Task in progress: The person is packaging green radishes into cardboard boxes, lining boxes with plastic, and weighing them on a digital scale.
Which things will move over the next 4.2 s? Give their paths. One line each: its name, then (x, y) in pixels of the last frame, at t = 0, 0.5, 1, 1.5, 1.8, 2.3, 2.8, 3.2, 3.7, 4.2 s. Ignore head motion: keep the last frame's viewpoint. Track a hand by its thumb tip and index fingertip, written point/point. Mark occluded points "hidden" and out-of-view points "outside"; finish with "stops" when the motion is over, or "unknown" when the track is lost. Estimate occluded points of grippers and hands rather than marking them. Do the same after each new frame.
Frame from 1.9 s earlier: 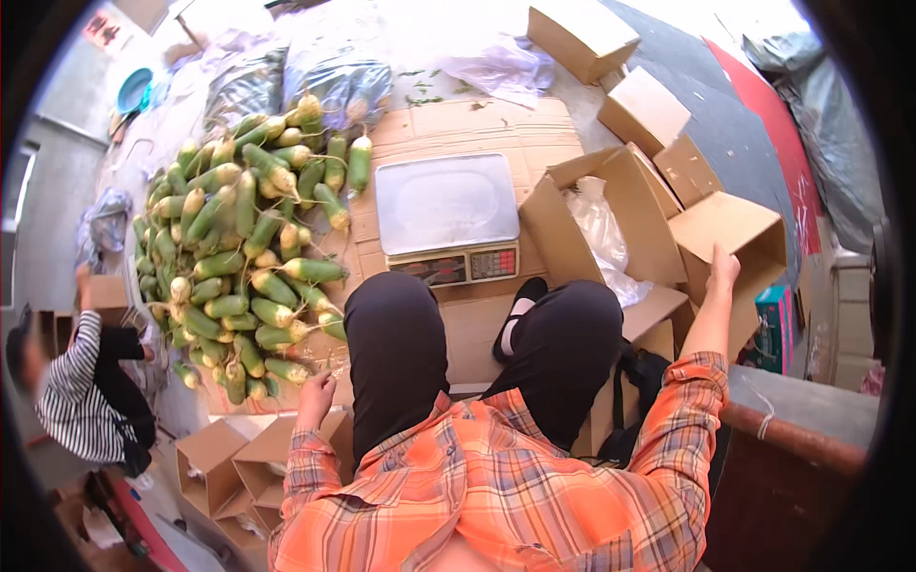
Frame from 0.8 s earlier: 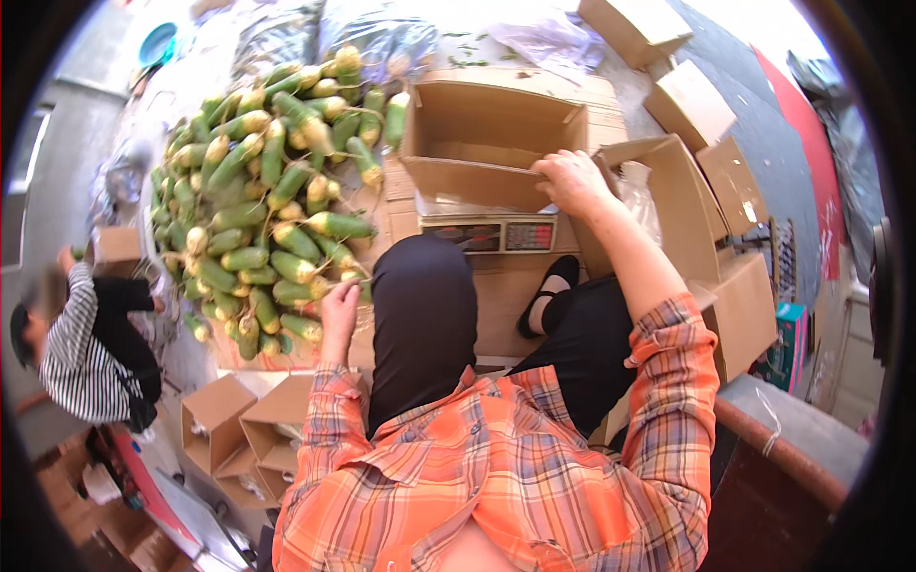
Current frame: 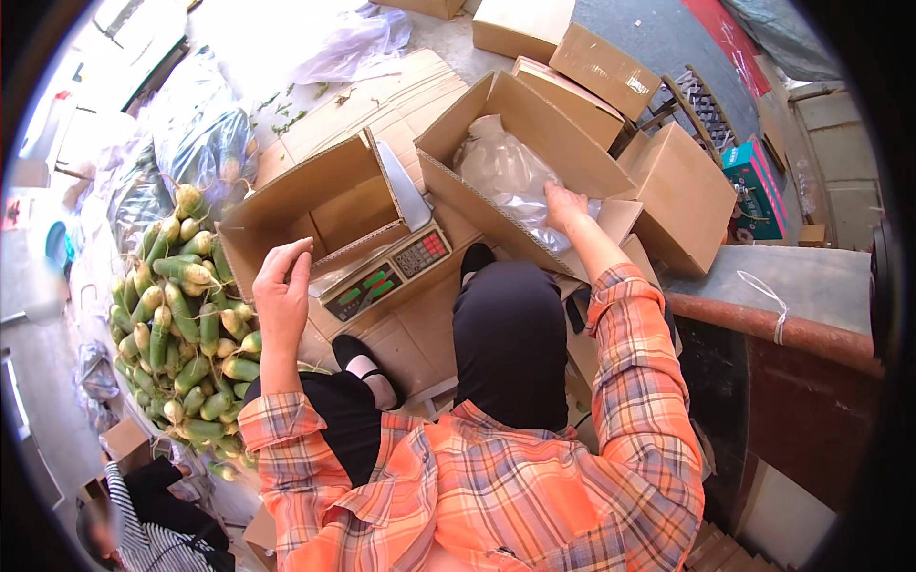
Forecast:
open cardboard box: (318, 212) (311, 216) (307, 223) (282, 233) stops
translucent plastic bag: (512, 179) (529, 199) (535, 187) (509, 197) (449, 236) (436, 235) (239, 289) (198, 323) (270, 345) (264, 332)
left hand: (307, 257)/(309, 244) (317, 251)/(319, 238) (326, 247)/(328, 233) (446, 255)/(409, 180) (405, 236)/(412, 220) (357, 261)/(359, 262) (209, 257)/(224, 259) (186, 290)/(197, 289) (224, 285)/(171, 270) (249, 275)/(265, 279)
right hand: (543, 218)/(549, 196) (562, 186)/(562, 184) (582, 161)/(585, 160) (521, 128)/(516, 145) (486, 156)/(481, 169) (491, 190)/(479, 184) (481, 179)/(471, 156) (379, 200)/(399, 205) (340, 235)/(355, 245) (330, 175)/(326, 194)

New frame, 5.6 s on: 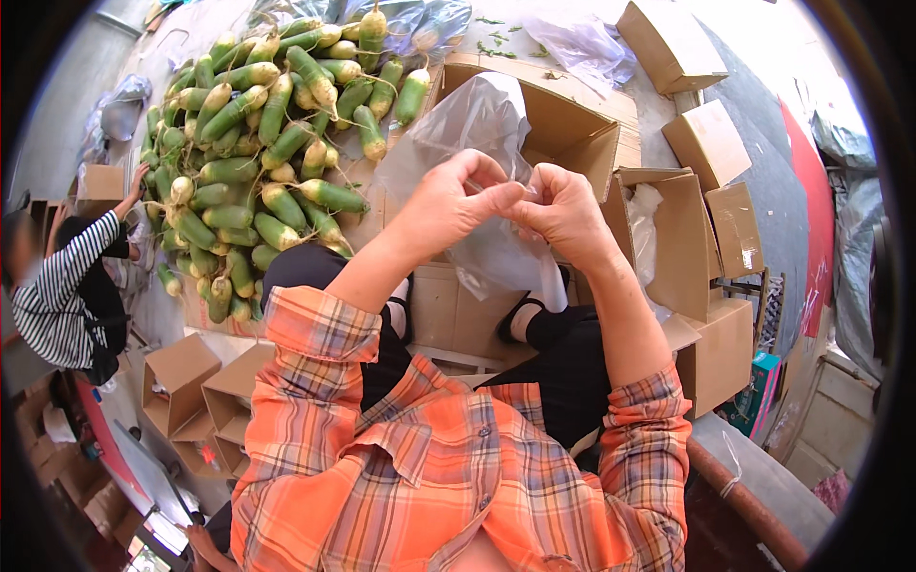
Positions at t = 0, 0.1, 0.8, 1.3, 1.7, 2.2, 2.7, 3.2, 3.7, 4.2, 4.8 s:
translucent plastic bag: (472, 164) (472, 163) (511, 199) (529, 178) (525, 147) (536, 154) (510, 116) (520, 123) (523, 146) (533, 151) (548, 141)
left hand: (512, 185)/(499, 186) (511, 190)/(502, 193) (460, 132)/(471, 137) (499, 201)/(479, 159) (347, 105)/(340, 101) (528, 193)/(520, 93) (273, 98)/(272, 87) (330, 100)/(326, 71) (356, 63)/(343, 44) (548, 154)/(584, 153) (511, 180)/(541, 158)
right hand: (503, 207)/(533, 209) (497, 211)/(530, 211) (527, 182)/(549, 191) (608, 143)/(604, 146) (707, 150)/(696, 152) (616, 150)/(615, 160) (697, 169)/(702, 149) (672, 170)/(669, 148) (663, 182)/(649, 186) (646, 179)/(637, 176) (684, 159)/(670, 144)

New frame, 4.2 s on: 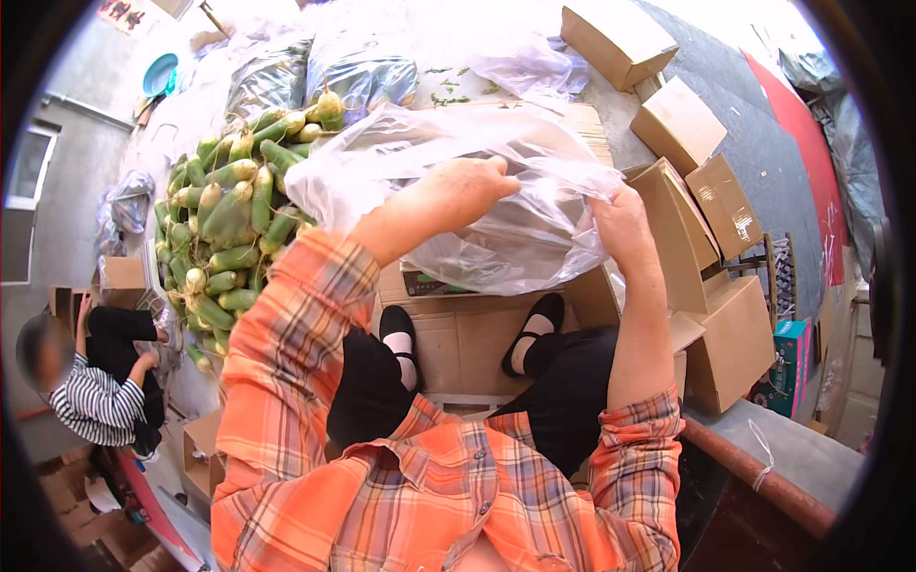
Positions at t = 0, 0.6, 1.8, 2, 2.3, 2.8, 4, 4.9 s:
open cardboard box: (479, 212) (479, 212) (459, 192) (455, 198) (467, 199) stops
translucent plastic bag: (472, 197) (499, 179) (450, 182) (447, 190) (463, 191) (464, 200) (456, 203) (464, 207)
left hand: (484, 197)/(519, 185) (481, 223)/(506, 194) (387, 165)/(376, 136) (386, 150)/(377, 163) (390, 161)/(392, 164) (381, 190)/(372, 161) (386, 255)/(388, 236) (455, 215)/(464, 208)
right hand: (591, 190)/(585, 189) (626, 156)/(610, 145) (540, 220)/(532, 151) (537, 222)/(531, 153) (550, 166)/(557, 142) (556, 178)/(557, 177) (561, 265)/(559, 257) (538, 202)/(550, 149)

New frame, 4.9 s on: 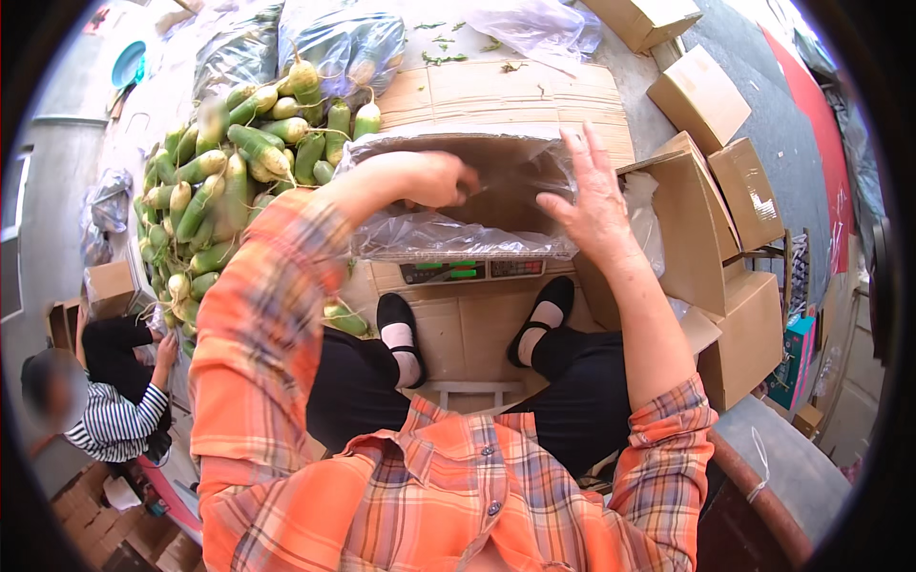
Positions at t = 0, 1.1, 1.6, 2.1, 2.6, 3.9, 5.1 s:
open cardboard box: (465, 193) (454, 198) (462, 196) (464, 189) (472, 182) (483, 171) (475, 173)
translucent plastic bag: (465, 197) (455, 207) (463, 199) (464, 189) (472, 182) (483, 171) (475, 173)
green radish: hidden (276, 305) (276, 305) (276, 305) (276, 305) (266, 318) (469, 195)
left hand: (455, 204)/(465, 192) (481, 228)/(506, 215) (445, 174)/(452, 159) (368, 157)/(354, 130) (386, 355)/(386, 351) (209, 329)/(219, 328) (514, 176)/(499, 191)
right hand: (555, 195)/(572, 133) (549, 213)/(566, 131) (556, 206)/(569, 132) (560, 185)/(583, 120) (585, 171)/(590, 160) (597, 158)/(604, 146) (567, 168)/(586, 142)

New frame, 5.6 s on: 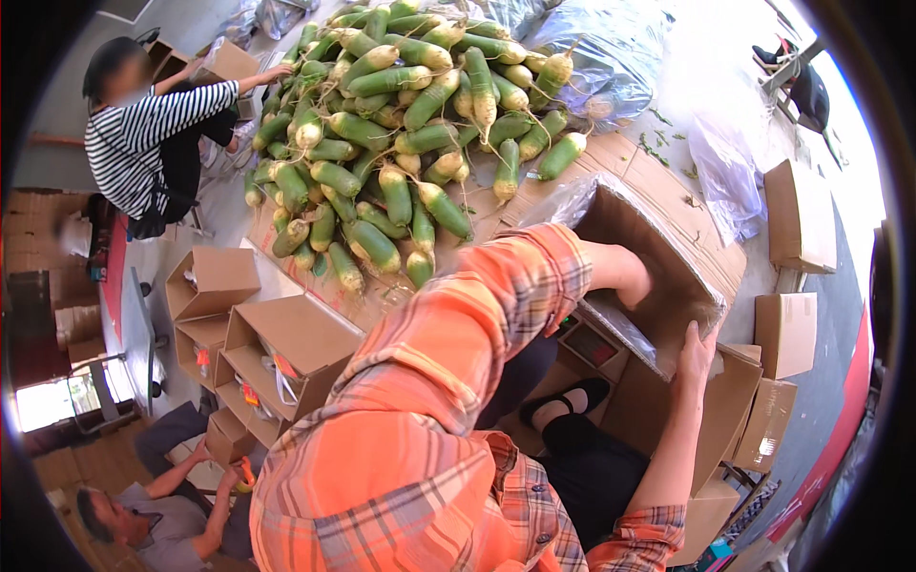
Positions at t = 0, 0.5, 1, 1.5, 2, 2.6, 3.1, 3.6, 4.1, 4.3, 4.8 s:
open cardboard box: (637, 272) (626, 264) (635, 271) (620, 265) (613, 265) (626, 258) (629, 259) (622, 271) stops
translucent plastic bag: (640, 272) (628, 261) (637, 267) (621, 266) (616, 271) (626, 258) (628, 257) (623, 264) stops
green radish: (336, 177) (336, 177) (332, 181) (361, 235) (588, 226) (606, 268) (597, 264) (576, 256) stops
green radish: (361, 132) (361, 132) (361, 132) (361, 132) (361, 132) (361, 132) (361, 132) (361, 132) (361, 132) (345, 137) (438, 178)
left hand: (630, 311)/(631, 302) (361, 180)/(368, 182) (342, 176)/(341, 200) (362, 253)/(375, 249) (529, 249)/(520, 242) (607, 247)/(580, 235) (576, 267)/(598, 234) (427, 160)/(431, 158) (372, 138)/(362, 155) (365, 139)/(364, 150) (430, 227)/(439, 195)
right hand: (696, 322)/(709, 311) (699, 312)/(708, 296) (700, 314)/(708, 301) (698, 306)/(713, 297) (666, 303)/(700, 257) (631, 310)/(643, 257) (613, 271)/(616, 258) (631, 274)/(635, 250) (649, 321)/(650, 301) (643, 322)/(645, 303) (654, 308)/(663, 280)

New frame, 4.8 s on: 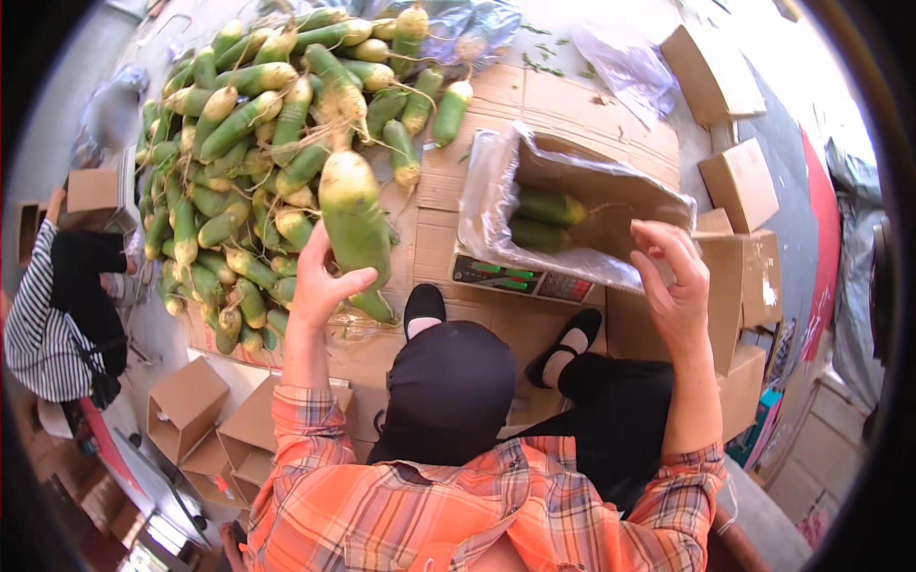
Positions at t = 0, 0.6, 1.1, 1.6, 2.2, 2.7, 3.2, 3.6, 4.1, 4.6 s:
open cardboard box: (580, 212) (595, 199) (589, 203) (593, 204) (580, 217) stops
translucent plastic bag: (580, 212) (599, 201) (589, 204) (592, 204) (580, 217) stops
green radish: (353, 217) (604, 251) hidden hidden (539, 234) stops
green radish: (366, 74) (366, 74) (366, 74) (366, 74) (366, 74) (366, 74) (375, 87) (303, 160) (649, 345) (677, 299)
left hand: (366, 265)/(359, 222) (561, 262)/(558, 216) (582, 236)/(583, 180) (587, 220)/(584, 174) (437, 123)/(454, 123) (413, 88)/(422, 96) (361, 119)/(368, 127) (270, 154)/(289, 175) (596, 341)/(587, 379) (704, 381)/(689, 373)
right hand: (638, 255)/(640, 224) (617, 278)/(602, 210) (570, 256)/(558, 211) (554, 237)/(538, 209) (626, 317)/(621, 288) (623, 312)/(617, 279) (628, 309)/(622, 277) (615, 311)/(608, 284) (627, 315)/(595, 325) (694, 242)/(641, 254)

